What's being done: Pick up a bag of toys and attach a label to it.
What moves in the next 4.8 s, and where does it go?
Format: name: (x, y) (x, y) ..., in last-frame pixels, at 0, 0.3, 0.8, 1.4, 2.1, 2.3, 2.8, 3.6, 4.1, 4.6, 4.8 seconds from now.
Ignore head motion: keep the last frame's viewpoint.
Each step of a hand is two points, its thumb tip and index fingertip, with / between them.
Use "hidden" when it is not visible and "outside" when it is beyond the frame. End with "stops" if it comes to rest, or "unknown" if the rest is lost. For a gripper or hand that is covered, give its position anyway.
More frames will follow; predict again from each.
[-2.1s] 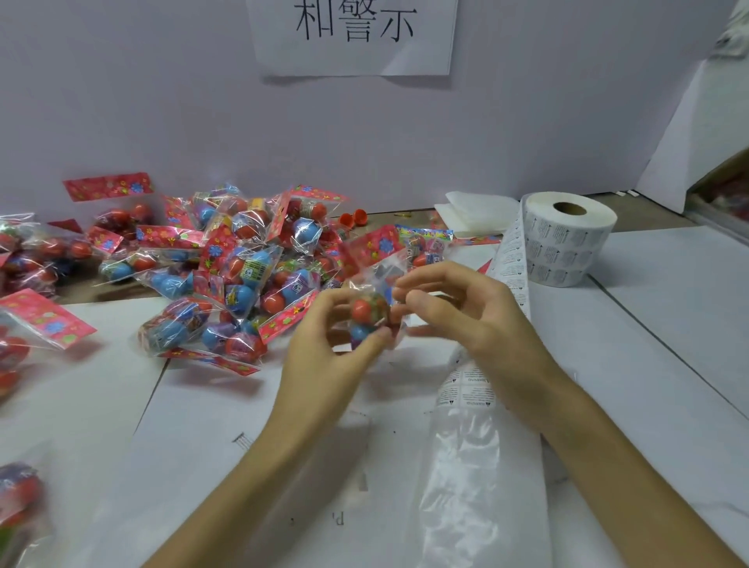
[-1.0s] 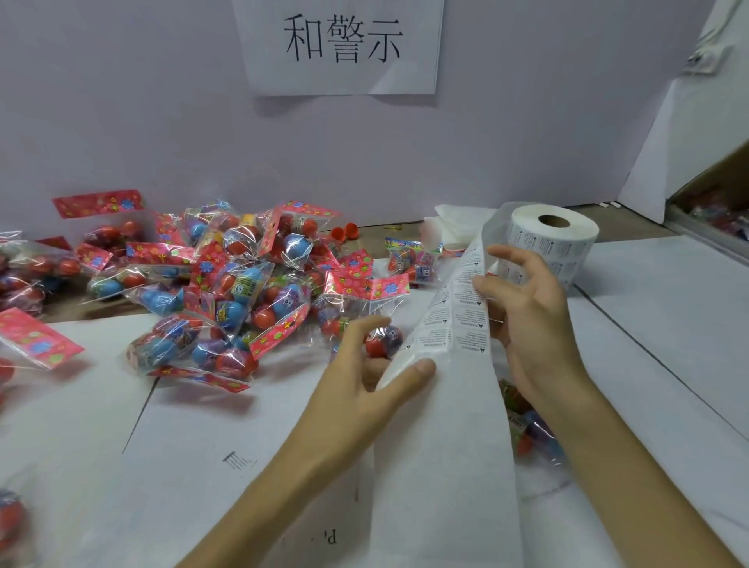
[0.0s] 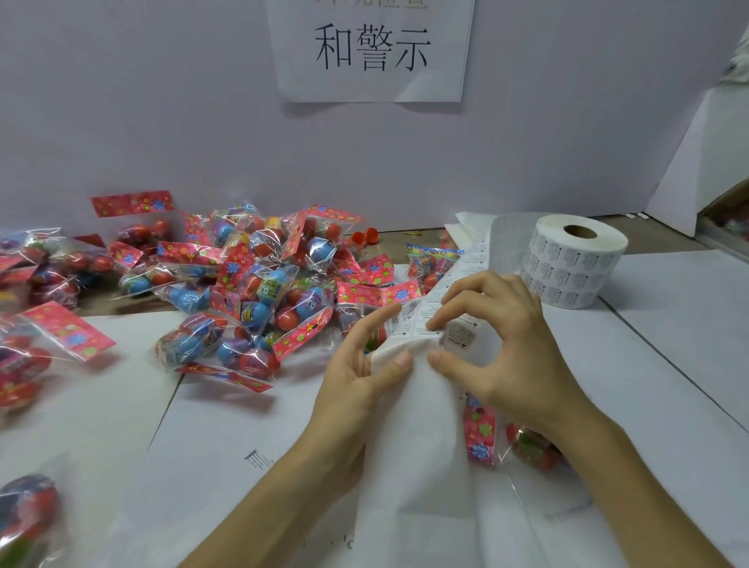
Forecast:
clear bag of toy eggs with red header (green, blue, purple eggs): (372, 309) (372, 309) (372, 309) (372, 309) (372, 309) (372, 309) (372, 309) (372, 309) (377, 328) (369, 301) (340, 305)
strip of white labels trailing from a roll: (424, 349) (429, 351) (430, 355) (450, 358) (505, 416) stops
small white warning label: hidden hidden hidden (447, 334) (442, 321) (419, 310) (431, 324) (425, 287) (446, 284) (453, 245) (429, 282)
left hand: (420, 359)/(411, 305) (421, 368)/(420, 308) (432, 383)/(423, 313) (444, 404)/(442, 322) (422, 339)/(454, 324) (394, 325)/(428, 308) (409, 341)/(433, 313) (344, 323)/(337, 298) (394, 356)/(334, 275) (378, 317)/(381, 304) (359, 307)/(358, 291)
right hand: (428, 354)/(430, 333) (429, 343)/(429, 335) (435, 347)/(432, 339) (450, 323)/(454, 334) (443, 315)/(443, 306) (422, 348)/(426, 293) (437, 325)/(438, 319) (435, 325)/(431, 291) (429, 330)/(445, 282) (466, 302)/(450, 252) (464, 299)/(432, 290)

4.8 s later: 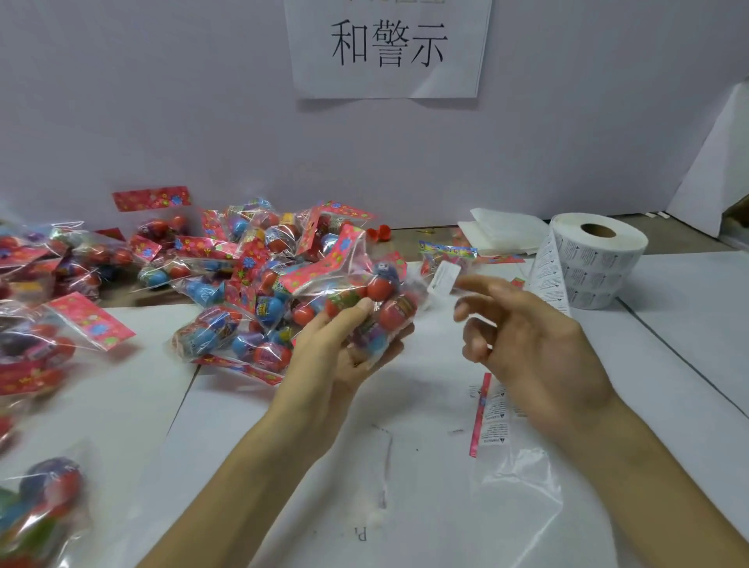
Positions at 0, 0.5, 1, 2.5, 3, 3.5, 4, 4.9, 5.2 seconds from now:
clear bag of toy eggs with red header (green, blue, purple eggs): (357, 299) (356, 307) (354, 305) (379, 308) (382, 312) (374, 315) (375, 317) (383, 317) (383, 316)
small white warning label: (444, 279) (405, 305) (403, 304) (425, 338) (427, 343) (422, 333) (420, 332) (427, 344) (426, 341)
left hand: (373, 303)/(371, 287) (386, 311)/(394, 298) (383, 308)/(388, 294) (427, 340)/(412, 312) (418, 341)/(415, 317) (411, 337)/(415, 321) (407, 333)/(414, 318) (428, 356)/(412, 319) (413, 331)/(407, 319)
right hand: (479, 297)/(447, 287) (451, 315)/(407, 309) (445, 317)/(402, 309) (422, 327)/(427, 311) (431, 322)/(429, 322) (411, 350)/(421, 313) (429, 324)/(422, 320) (433, 323)/(435, 338) (433, 318)/(431, 335)

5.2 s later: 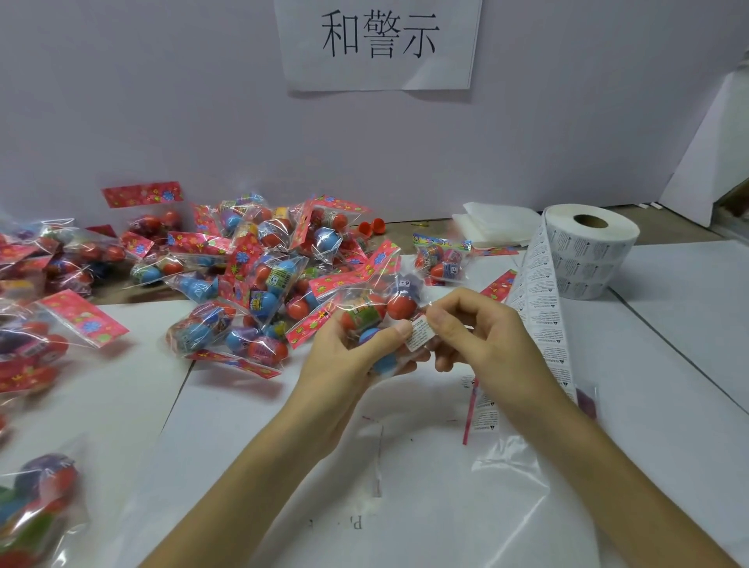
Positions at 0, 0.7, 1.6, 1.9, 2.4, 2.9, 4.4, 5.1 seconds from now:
clear bag of toy eggs with red header (green, blue, purple eggs): (374, 307) (370, 309) (387, 312) (408, 328) (385, 313) (381, 312) (409, 345) (413, 349)
small white warning label: (419, 333) (416, 330) (429, 351) (445, 377) (417, 349) hidden (428, 397) (422, 410)
left hand: (406, 322)/(400, 311) (402, 325)/(396, 314) (430, 349)/(408, 323) (445, 380)/(422, 329) (426, 355)/(406, 314) (424, 344)/(412, 313) (413, 336)/(420, 336) (402, 316)/(429, 331)
right hand: (426, 309)/(424, 326) (402, 346)/(417, 324) (431, 309)/(424, 307) (423, 321)/(424, 326) (419, 325)/(413, 305) (417, 329)/(412, 297) (420, 329)/(420, 332) (432, 318)/(426, 287)

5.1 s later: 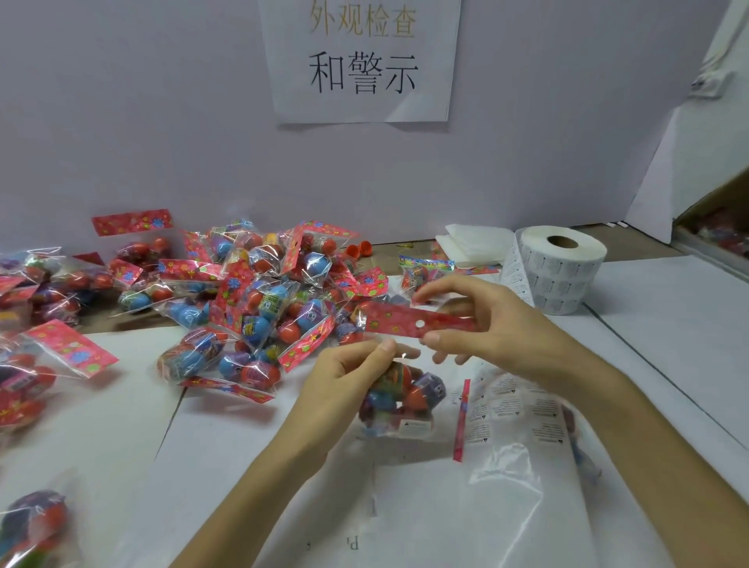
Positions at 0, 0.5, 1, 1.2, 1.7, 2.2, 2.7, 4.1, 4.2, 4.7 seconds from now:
clear bag of toy eggs with red header (green, blue, purple eggs): (404, 369) (471, 289) hidden hidden hidden hidden hidden hidden hidden hidden
clear bag of toy eggs with red header (blue and orange eggs): (357, 305) (357, 305) (357, 305) (357, 305) (363, 307) (422, 333) (393, 342) (382, 356) (389, 362) (402, 365)
small white warning label: (414, 427) (442, 330) hidden hidden hidden hidden hidden hidden hidden hidden
right hand: (420, 339)/(415, 309) (504, 272)/(500, 261) (602, 274)/(586, 266) (522, 232)/(508, 227) (354, 303)/(379, 303) (431, 308)/(432, 293) (409, 326)/(410, 306) (388, 349)/(384, 334) (393, 346)/(387, 332) (408, 339)/(409, 331)

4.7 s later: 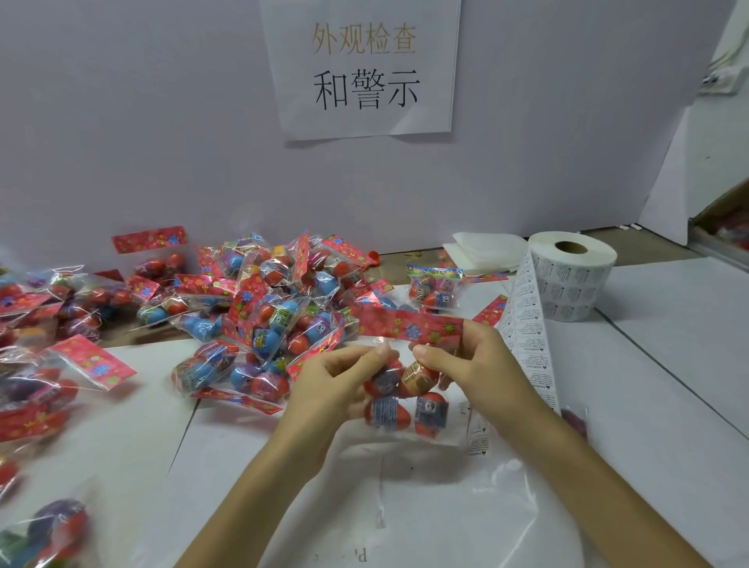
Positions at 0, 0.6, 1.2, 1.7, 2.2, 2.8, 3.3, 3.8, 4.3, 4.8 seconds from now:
clear bag of toy eggs with red header (blue and orange eggs): (407, 375) (398, 371) (407, 372) (392, 360) (425, 338) (422, 338) (426, 330) (377, 329) (389, 343) (394, 367)
left hand: (391, 346)/(402, 357) (381, 352)/(392, 361) (384, 349)/(399, 361) (367, 344)/(382, 340) (399, 362)/(391, 334) (403, 356)/(392, 334) (378, 376)/(382, 333) (386, 354)/(385, 331) (394, 351)/(396, 347) (388, 357)/(393, 356)
right hand: (413, 349)/(413, 340) (406, 343)/(399, 344) (412, 352)/(411, 353) (405, 346)/(396, 344) (436, 313)/(430, 326) (436, 314)/(427, 323) (435, 315)/(435, 321) (430, 315)/(439, 302) (405, 351)/(410, 332) (408, 352)/(411, 358)

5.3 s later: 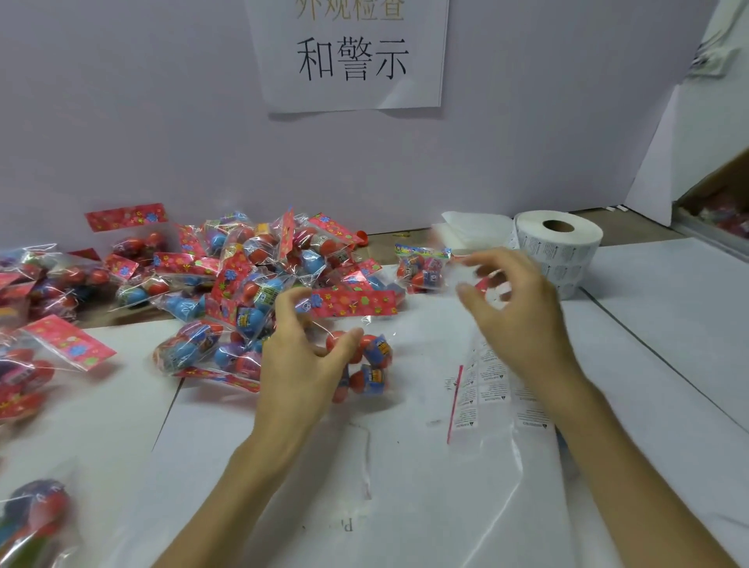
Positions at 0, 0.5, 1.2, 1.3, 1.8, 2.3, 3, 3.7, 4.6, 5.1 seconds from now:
clear bag of toy eggs with red header (blue and orange eggs): (349, 342) (348, 333) (348, 333) (348, 333) (348, 333) (348, 333) (348, 333) (348, 333) (357, 323) (356, 310)
strip of white labels trailing from a roll: (501, 386) (474, 356) (448, 336) (444, 334) (430, 344) (436, 348) (494, 374) stops
small white warning label: hidden hidden hidden hidden hidden (416, 340) (430, 292) (414, 304) (413, 281) (423, 275)
left hand: (361, 326)/(313, 285) (359, 344)/(333, 288) (414, 376)/(399, 320) (413, 375)/(400, 322) (408, 365)/(406, 318) (413, 369)/(412, 319) (409, 344)/(427, 308) (397, 327)/(406, 299) (353, 320)/(311, 284) (399, 352)/(380, 328)
right hand: (460, 287)/(466, 264) (454, 309)/(486, 264) (470, 276)/(472, 252) (437, 301)/(433, 294) (404, 353)/(408, 338) (413, 350)/(418, 346) (430, 293)/(432, 291) (417, 305)/(422, 305) (394, 331)/(411, 279) (406, 320)/(426, 280)

